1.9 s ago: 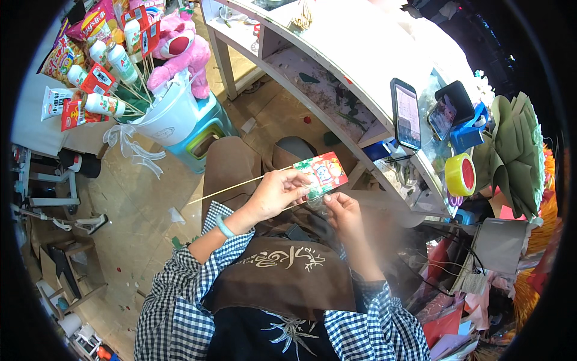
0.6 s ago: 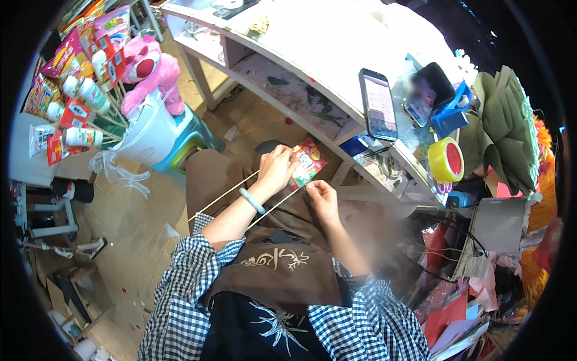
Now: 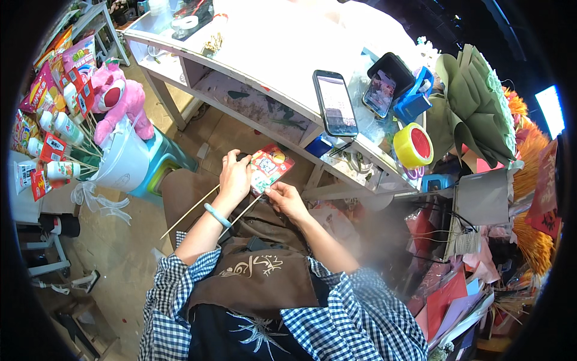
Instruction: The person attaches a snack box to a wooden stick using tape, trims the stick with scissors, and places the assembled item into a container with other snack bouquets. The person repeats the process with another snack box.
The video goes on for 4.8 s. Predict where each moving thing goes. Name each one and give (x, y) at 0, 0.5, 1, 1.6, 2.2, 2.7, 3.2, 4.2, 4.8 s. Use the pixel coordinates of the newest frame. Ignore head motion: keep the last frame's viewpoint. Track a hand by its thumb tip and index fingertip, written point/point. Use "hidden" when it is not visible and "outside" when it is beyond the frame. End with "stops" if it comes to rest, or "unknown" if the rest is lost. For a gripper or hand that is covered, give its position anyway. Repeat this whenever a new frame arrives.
red snack box with two wooden sticks: (269, 168) (263, 158) (263, 158) (244, 142) (210, 109) (227, 123) (221, 136) (211, 87) (205, 62)
left hand: (249, 166)/(248, 158) (271, 189)/(241, 148) (266, 187)/(242, 148) (246, 169)/(222, 137) (162, 130)/(205, 112) (177, 137)/(225, 127) (162, 155)/(216, 136) (178, 117)/(194, 98) (180, 95)/(191, 79)
right hand: (266, 189)/(267, 193) (265, 191)/(266, 181) (266, 190)/(264, 191) (259, 182)/(258, 181) (214, 145)/(222, 140) (391, 108)/(392, 99) (432, 82)/(434, 80) (420, 114)/(419, 115) (353, 102)/(354, 106)

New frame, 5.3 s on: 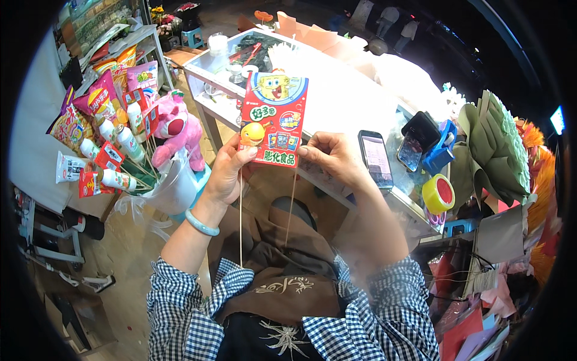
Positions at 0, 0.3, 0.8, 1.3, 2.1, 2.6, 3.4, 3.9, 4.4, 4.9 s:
red snack box with two wooden sticks: (273, 119) (274, 128) (271, 126) (276, 134) (273, 137) (271, 131) (257, 117) (263, 127) (251, 112) (226, 89)
left hand: (254, 149)/(259, 129) (264, 168)/(264, 137) (258, 163)/(260, 135) (270, 171)/(265, 141) (255, 164)/(259, 143) (235, 156)/(258, 137) (249, 152)/(245, 128) (272, 170)/(261, 147) (253, 152)/(242, 132) (204, 136)/(226, 115)
right hand: (299, 152)/(310, 161) (289, 157)/(302, 160) (309, 154)/(300, 161) (306, 162)/(300, 161) (305, 173)/(304, 174) (300, 173)/(296, 170) (287, 178)/(298, 144) (308, 173)/(308, 144) (286, 190)/(292, 156) (290, 207)/(266, 223)

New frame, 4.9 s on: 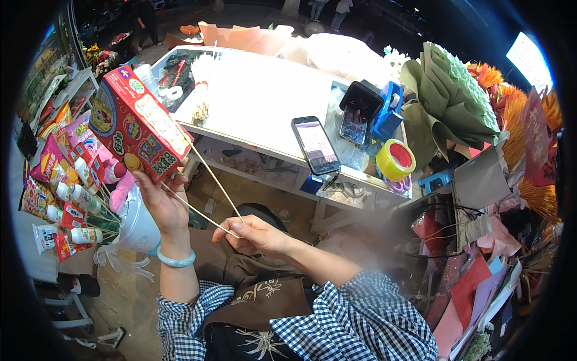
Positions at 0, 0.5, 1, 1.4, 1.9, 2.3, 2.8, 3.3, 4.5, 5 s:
red snack box with two wooden sticks: (141, 125) (150, 126) (189, 87) (171, 143) (214, 112) (228, 112) (238, 112) (232, 111) (246, 134) (218, 130)
left hand: (133, 177)/(149, 149) (130, 187)/(152, 155) (190, 178)/(201, 161) (238, 186)/(239, 175) (241, 186)/(252, 181) (242, 187)/(257, 183) (245, 200)/(262, 206) (239, 201)/(247, 215) (225, 223)/(246, 235) (220, 221)/(240, 226)
right hand: (232, 220)/(217, 240) (232, 215)/(226, 245) (261, 182)/(243, 191) (247, 201)/(248, 187) (248, 208)/(248, 217) (249, 217)/(246, 226) (251, 220)/(247, 230) (282, 178)/(286, 172) (399, 104)/(399, 105) (403, 106)/(406, 102)

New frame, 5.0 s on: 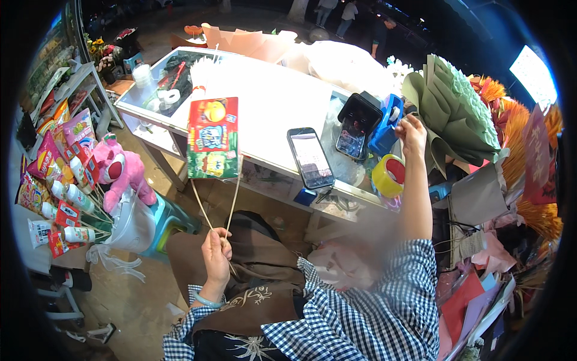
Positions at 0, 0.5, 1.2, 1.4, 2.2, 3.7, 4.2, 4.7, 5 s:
red snack box with two wooden sticks: (213, 138) (213, 123) (210, 118) (218, 114) (227, 106) (279, 122) (283, 172) (280, 177) (261, 160)
strip of clear tape: (397, 124) (396, 140) hidden hidden (227, 235) (230, 245) (226, 266) hidden hidden
left hand: (211, 230)/(230, 235) (206, 220)/(230, 224) (204, 221)/(224, 228) (209, 217)/(230, 220) (205, 228)/(235, 208) (215, 237)/(232, 243) (218, 259)/(233, 273) (222, 266)/(240, 280) (218, 259)/(239, 269)
right hand: (403, 119)/(406, 116) (397, 141)/(399, 145) (409, 133)/(409, 135) (376, 136)/(374, 134) (230, 235)/(233, 231) (242, 246)/(217, 228) (240, 266)/(222, 256) (230, 265)/(223, 258) (223, 260)/(218, 250)

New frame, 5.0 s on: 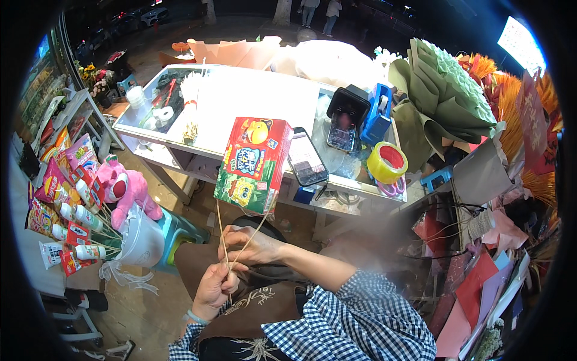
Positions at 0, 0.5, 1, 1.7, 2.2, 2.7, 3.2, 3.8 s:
red snack box with two wooden sticks: (253, 164) (210, 146) (238, 150) (200, 139) (192, 133) (210, 138) (206, 138) (216, 139)
left hand: (222, 263)/(244, 271) (202, 246)/(210, 248) (214, 249)/(215, 248) (201, 247)/(216, 251) (191, 249)/(205, 256) (200, 249)/(209, 254) stops
right hand: (227, 263)/(221, 254) (224, 266)/(220, 253) (204, 258)/(203, 250) (215, 258)/(214, 260) (249, 248)/(241, 246) (217, 257)/(214, 246) (235, 255)/(225, 249) (216, 257)/(214, 248)

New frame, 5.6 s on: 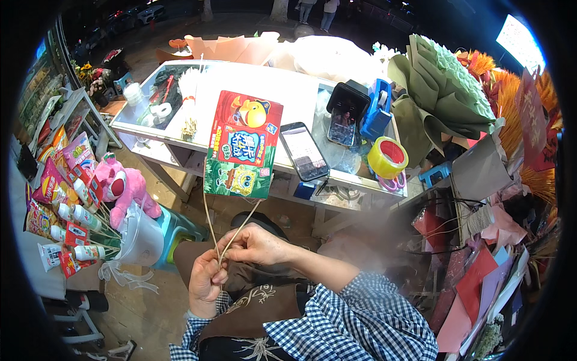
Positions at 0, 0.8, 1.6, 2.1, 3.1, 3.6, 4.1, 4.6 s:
red snack box with two wooden sticks: (243, 145) (234, 139) (218, 134) (241, 126) (228, 118) (270, 128) (173, 132) (193, 144)
strip of clear tape: (222, 259) (216, 246) hidden hidden hidden hidden hidden hidden
left hand: (217, 260)/(220, 255) (213, 250)/(223, 252) (212, 260)/(226, 270) (219, 247)/(227, 251) (219, 250)/(231, 261) (219, 246)/(225, 248) (212, 252)/(226, 265) (226, 244)/(215, 217)
right hand: (228, 257)/(222, 254) (220, 251)/(217, 252) (223, 257)/(223, 260) (224, 241)/(220, 240) (229, 244)/(224, 246) (226, 241)/(223, 238) (222, 255)/(215, 262) (233, 247)/(236, 245)

